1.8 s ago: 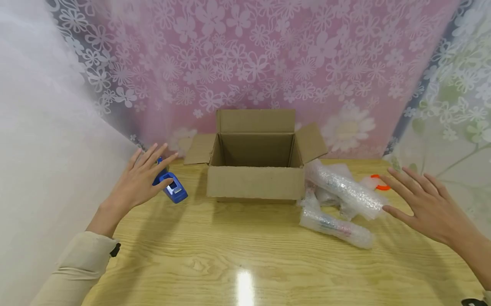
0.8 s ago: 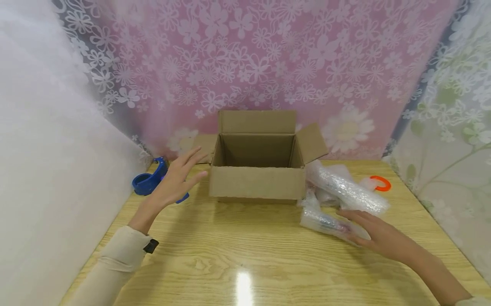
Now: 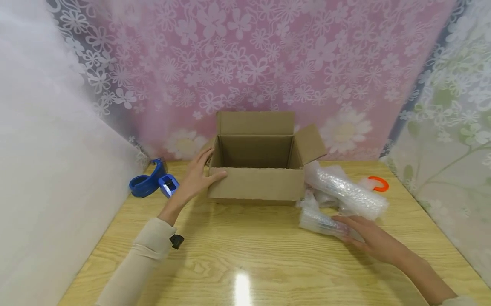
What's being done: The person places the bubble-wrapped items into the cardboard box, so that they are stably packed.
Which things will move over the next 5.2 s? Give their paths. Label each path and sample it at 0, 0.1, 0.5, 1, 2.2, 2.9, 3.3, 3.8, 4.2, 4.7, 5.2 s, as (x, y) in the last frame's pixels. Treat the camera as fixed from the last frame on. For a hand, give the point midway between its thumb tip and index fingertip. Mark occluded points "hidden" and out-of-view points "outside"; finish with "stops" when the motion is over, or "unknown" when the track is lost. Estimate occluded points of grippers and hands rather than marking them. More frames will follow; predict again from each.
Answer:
slim bubble-wrapped tube with pink and teal print: (333, 228) (333, 228) (331, 228) (324, 205) (263, 154) (255, 161) (254, 162) hidden hidden hidden hidden
right hand: (341, 228) (341, 228) (341, 229) (338, 204) (275, 154) (267, 162) (267, 162) (268, 160) (274, 152) (299, 154) (348, 154)

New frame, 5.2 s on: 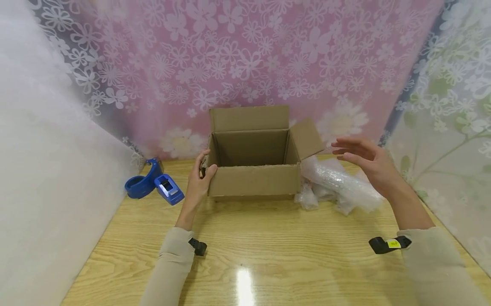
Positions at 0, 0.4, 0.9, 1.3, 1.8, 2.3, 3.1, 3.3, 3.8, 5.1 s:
thick bubble-wrapped cylinder: (343, 183) (343, 183) (343, 183) (343, 184) (346, 178) (358, 167) (346, 131) (332, 125) (281, 132) (249, 151)
right hand: (344, 149) (351, 164) (348, 182) (347, 187) (352, 181) (369, 169) (362, 132) (347, 125) (298, 131) (262, 149)

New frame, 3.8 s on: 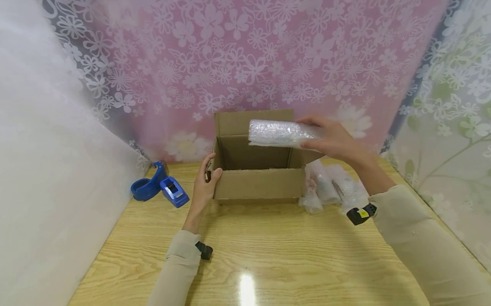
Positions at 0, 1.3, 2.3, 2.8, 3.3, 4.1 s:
thick bubble-wrapped cylinder: (286, 134) (256, 153) (257, 160) (261, 168) stops
right hand: (302, 134) (266, 152) (266, 158) (267, 157) (266, 152) (290, 138)

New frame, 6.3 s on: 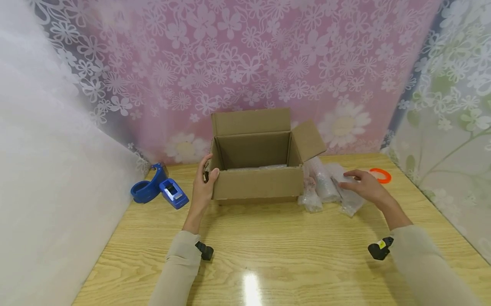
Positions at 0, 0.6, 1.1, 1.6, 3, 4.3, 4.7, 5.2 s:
flat bubble-wrapped packet: (343, 182) (344, 180) (347, 166) (350, 148) (267, 139) (249, 158) (248, 162) (246, 168)
right hand: (345, 180) (347, 180) (355, 167) (360, 148) (285, 137) (265, 157) stops

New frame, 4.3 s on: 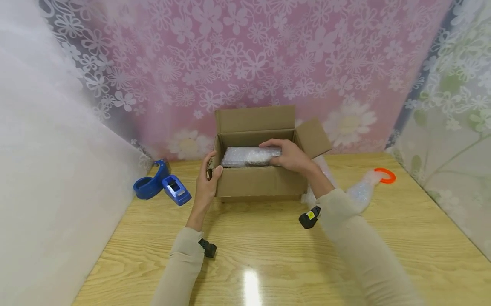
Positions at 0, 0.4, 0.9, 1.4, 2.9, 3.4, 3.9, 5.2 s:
flat bubble-wrapped packet: (253, 156) (253, 160) (251, 166) stops
tapered bubble-wrapped blue item with pink tip: (363, 190) (363, 190) (363, 190) (363, 190) (363, 190) (360, 195) (354, 189) (359, 166)
right hand: (269, 155) (268, 158) (268, 156) (269, 150) (361, 161) (366, 185) (361, 186) (368, 169)

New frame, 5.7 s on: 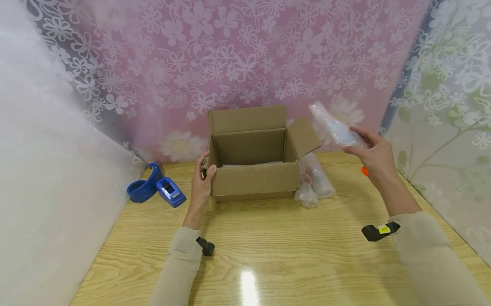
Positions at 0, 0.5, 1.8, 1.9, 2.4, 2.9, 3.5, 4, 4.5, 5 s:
tapered bubble-wrapped blue item with pink tip: (338, 129) (316, 118) (250, 152) (250, 153) (250, 159) (251, 162) stops
right hand: (351, 137) (331, 125) (263, 152) (263, 154) (262, 157) (264, 159) (264, 149) (281, 132) (325, 126) (330, 159)

